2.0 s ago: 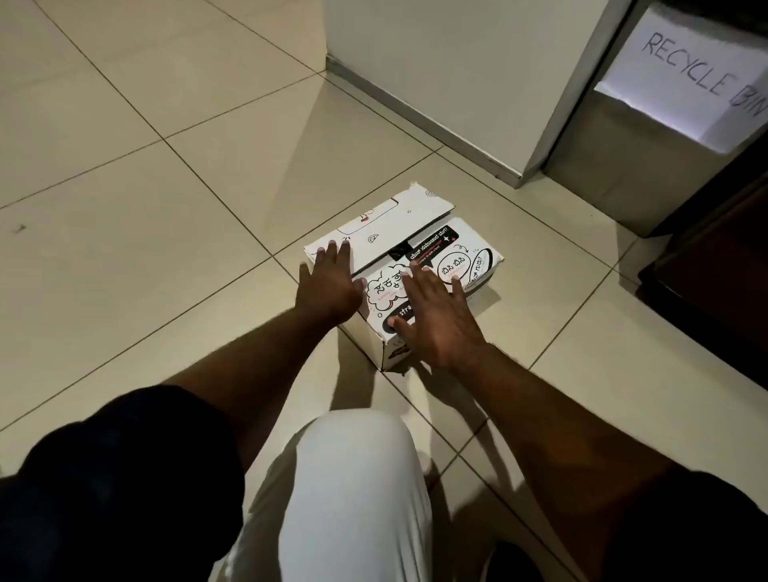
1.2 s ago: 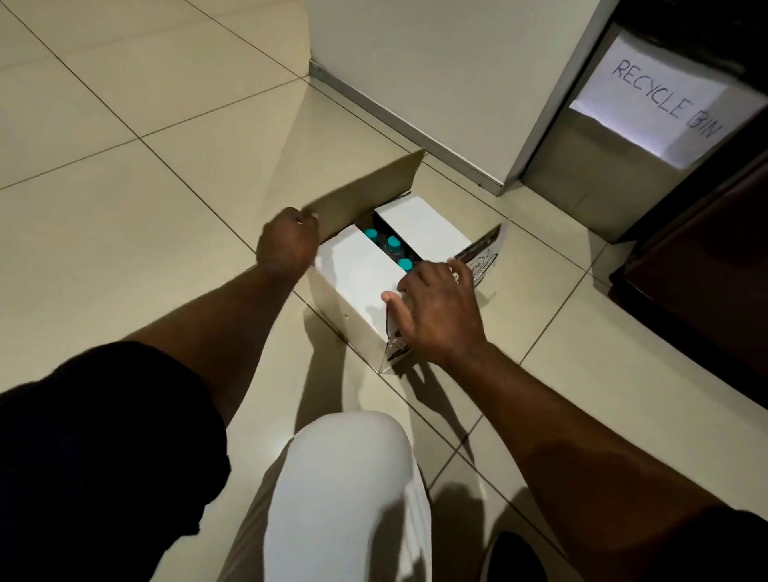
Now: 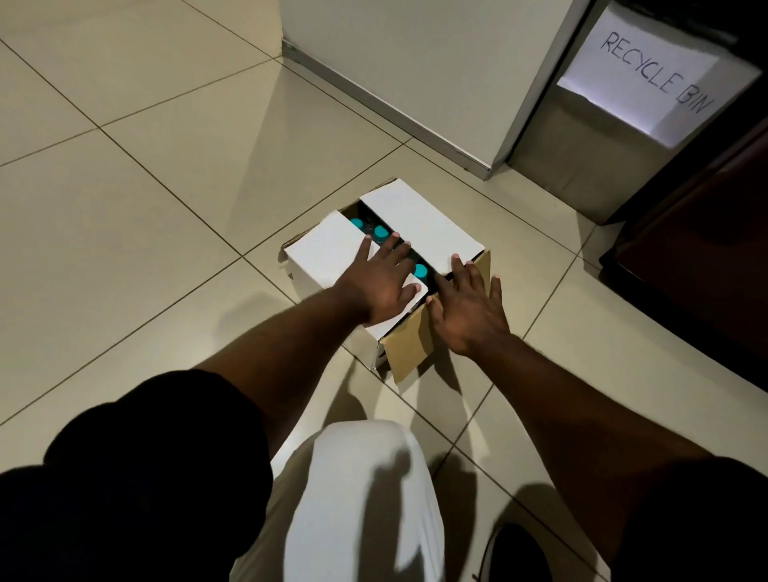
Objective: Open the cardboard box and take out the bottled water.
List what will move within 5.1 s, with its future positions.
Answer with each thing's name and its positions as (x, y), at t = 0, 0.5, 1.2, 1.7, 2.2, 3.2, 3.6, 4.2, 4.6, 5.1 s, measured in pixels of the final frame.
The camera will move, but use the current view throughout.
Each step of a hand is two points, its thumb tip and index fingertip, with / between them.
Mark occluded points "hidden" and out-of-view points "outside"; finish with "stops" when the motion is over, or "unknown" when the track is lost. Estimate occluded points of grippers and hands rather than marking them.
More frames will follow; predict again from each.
small water bottle with teal cap: hidden (427, 282) (427, 282) (427, 282) (427, 282) (427, 282) (427, 282) (486, 205) (470, 210) (493, 202)
left hand: (416, 282)/(412, 259) (376, 273)/(367, 264) (355, 343)/(360, 306) (356, 336)/(358, 309) (354, 340)/(359, 312) (357, 339)/(358, 299) (366, 327)/(359, 286) (409, 294)/(402, 271) (424, 281)/(424, 253) (435, 277)/(427, 256)
right hand: (432, 296)/(440, 270) (456, 269)/(486, 232) (443, 267)/(467, 216) (471, 236)/(494, 225) (469, 260)/(472, 248) (458, 299)/(459, 268) (449, 308)/(455, 271) (446, 276)/(446, 244) (443, 261)/(439, 238) (464, 250)/(468, 227)

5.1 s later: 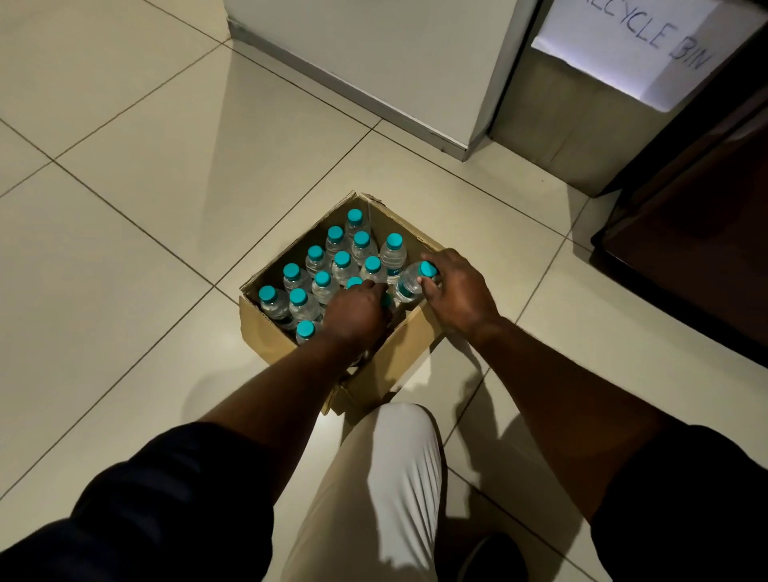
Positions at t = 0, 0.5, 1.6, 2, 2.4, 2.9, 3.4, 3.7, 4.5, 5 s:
small water bottle with teal cap: (413, 282) (505, 281) (475, 317) (448, 314) stops
small water bottle with teal cap: (388, 305) (388, 305) (388, 305) (388, 305) (384, 306) (379, 308) (386, 313) (413, 288) (486, 336) (472, 334)
left hand: (397, 308)/(388, 283) (432, 350)/(428, 298) (401, 338)/(424, 287) (404, 334)/(424, 282) (402, 335)/(381, 283) (385, 351)/(343, 302) (389, 351)/(349, 303) stops
right hand: (423, 278)/(426, 251) (502, 253)/(519, 226) (483, 312)/(490, 296) (453, 311)/(460, 294) (443, 303)/(452, 278) (377, 309)/(370, 282) (385, 309)/(381, 280) (420, 287)/(421, 253) (490, 335)/(502, 304) (476, 332)/(487, 301)

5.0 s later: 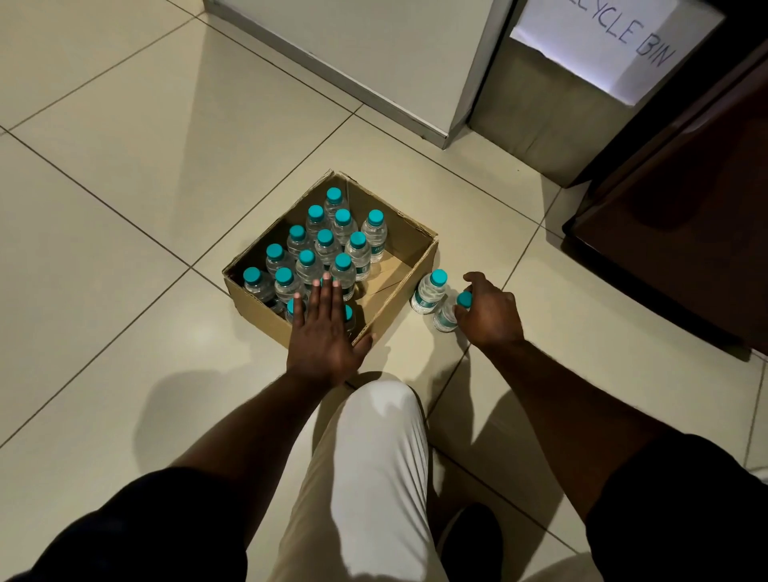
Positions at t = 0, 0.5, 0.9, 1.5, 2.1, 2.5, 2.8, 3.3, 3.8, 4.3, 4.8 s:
small water bottle with teal cap: (347, 319) (347, 319) (336, 324) (361, 304) (505, 279) (494, 329) (480, 332) (476, 331) (482, 329) stops
left hand: (373, 327)/(334, 281) (362, 327)/(317, 274) (352, 329)/(305, 277) (357, 330)/(307, 278) (362, 326)/(321, 283) (364, 326)/(332, 285) (364, 325)/(335, 287) (360, 327)/(324, 287) (345, 344)/(294, 293) (346, 345)/(295, 287) (346, 344)/(295, 286)
right hand: (456, 310)/(467, 280) (410, 286)/(421, 255) (337, 319)/(336, 286) (360, 303)/(352, 263) (506, 268)/(517, 226) (501, 328)/(506, 295) (488, 330)/(492, 299) (483, 325)/(489, 284) (397, 318)/(401, 282) (321, 308)/(308, 273) (330, 304)/(332, 275)

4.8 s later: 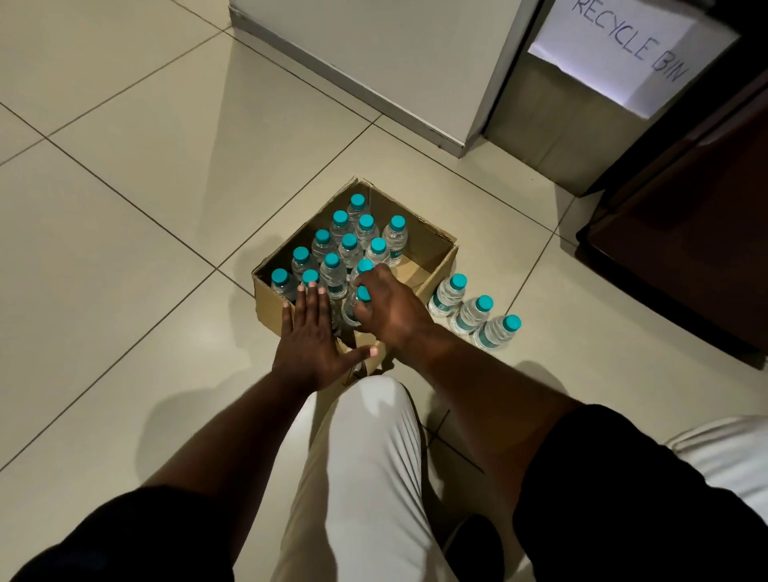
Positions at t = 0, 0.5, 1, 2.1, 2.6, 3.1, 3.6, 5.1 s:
small water bottle with teal cap: (355, 307) (442, 292) (548, 360) (525, 350) stops
small water bottle with teal cap: (364, 271) (364, 271) (364, 271) (364, 271) (364, 271) (362, 281) (383, 276) (423, 320)
left hand: (372, 343)/(322, 288) (395, 332)/(363, 283) (408, 345)/(398, 300) (397, 342)/(403, 298) (402, 345)/(402, 300) (397, 354)/(396, 312) (399, 346)/(397, 307) (381, 336)/(356, 295)
right hand: (357, 305)/(358, 277) (441, 290)/(456, 267) (543, 348)/(556, 336) (529, 318)/(537, 299) (421, 281)/(419, 262) (367, 285)/(357, 259) (390, 274)/(393, 250) (430, 321)/(430, 301)

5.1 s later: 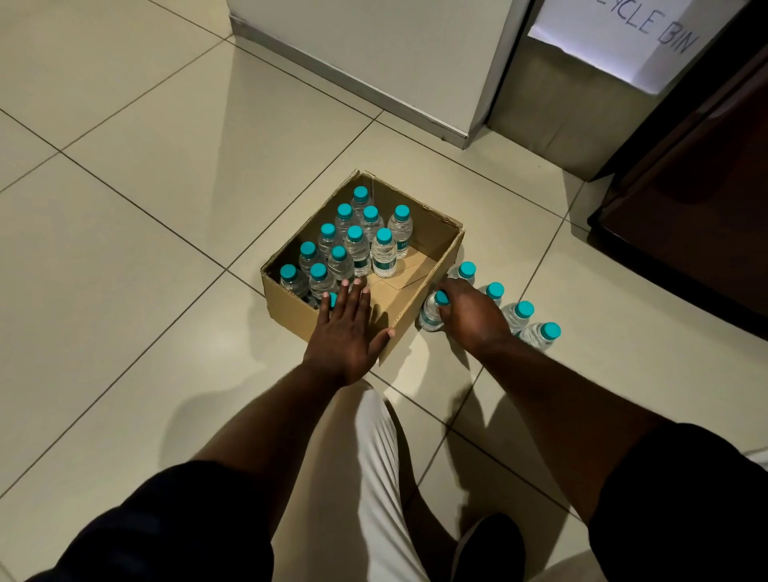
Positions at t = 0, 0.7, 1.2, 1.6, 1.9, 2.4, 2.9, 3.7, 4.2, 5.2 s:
small water bottle with teal cap: (332, 305) (332, 305) (333, 311) (349, 303) (399, 277) (490, 316) (463, 325) (456, 333) stops
small water bottle with teal cap: (383, 252) (383, 252) (383, 252) (383, 252) (383, 252) (383, 252) (383, 252) (383, 252) (383, 252) (383, 269)
left hand: (390, 326)/(364, 287) (361, 320)/(310, 273) (355, 321)/(307, 272) (364, 323)/(309, 272) (389, 336)/(335, 275) (414, 338)/(367, 277) (410, 335)/(368, 280) (405, 337)/(363, 284) (365, 317)/(324, 269) (364, 317)/(323, 271)
right hand: (440, 310)/(439, 290) (372, 300)/(371, 274) (338, 316)/(323, 287) (350, 304)/(352, 277) (397, 270)/(413, 240) (481, 306)/(499, 281) (467, 324)/(474, 306) (453, 305)/(458, 282) (386, 284)/(384, 243) (390, 278)/(383, 250)

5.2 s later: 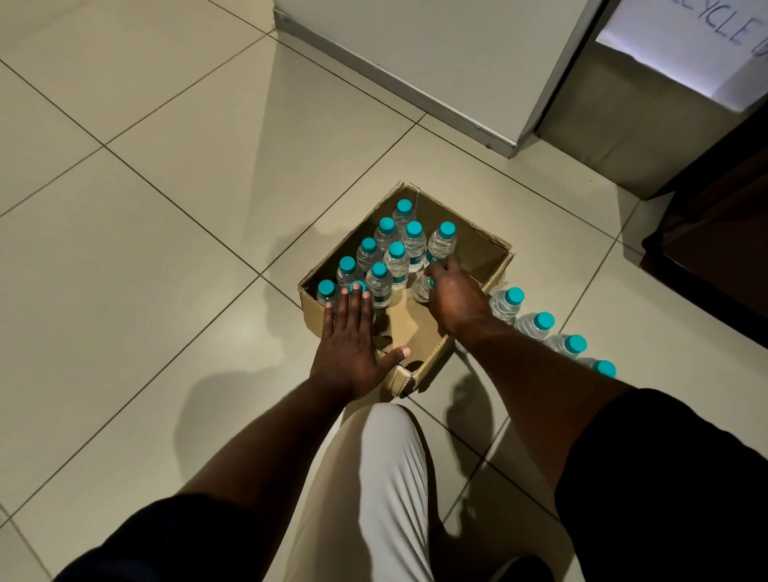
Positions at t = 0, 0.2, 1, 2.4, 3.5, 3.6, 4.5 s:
small water bottle with teal cap: (424, 288) (429, 292) (564, 362) (527, 383) stops
small water bottle with teal cap: (379, 284) (379, 284) (379, 284) (379, 284) (394, 301) (399, 301) (586, 378)
left hand: (406, 344)/(364, 290) (409, 349)/(367, 291) (464, 376)/(430, 314) (426, 357)/(387, 302) (402, 345)/(358, 296) (405, 347)/(362, 297) (474, 381)/(437, 315)
right hand: (432, 300)/(427, 269) (433, 295)/(430, 268) (564, 349)/(570, 332) (475, 321)/(475, 295) (405, 308)/(391, 278) (407, 304)/(396, 277) (594, 370)/(613, 355)

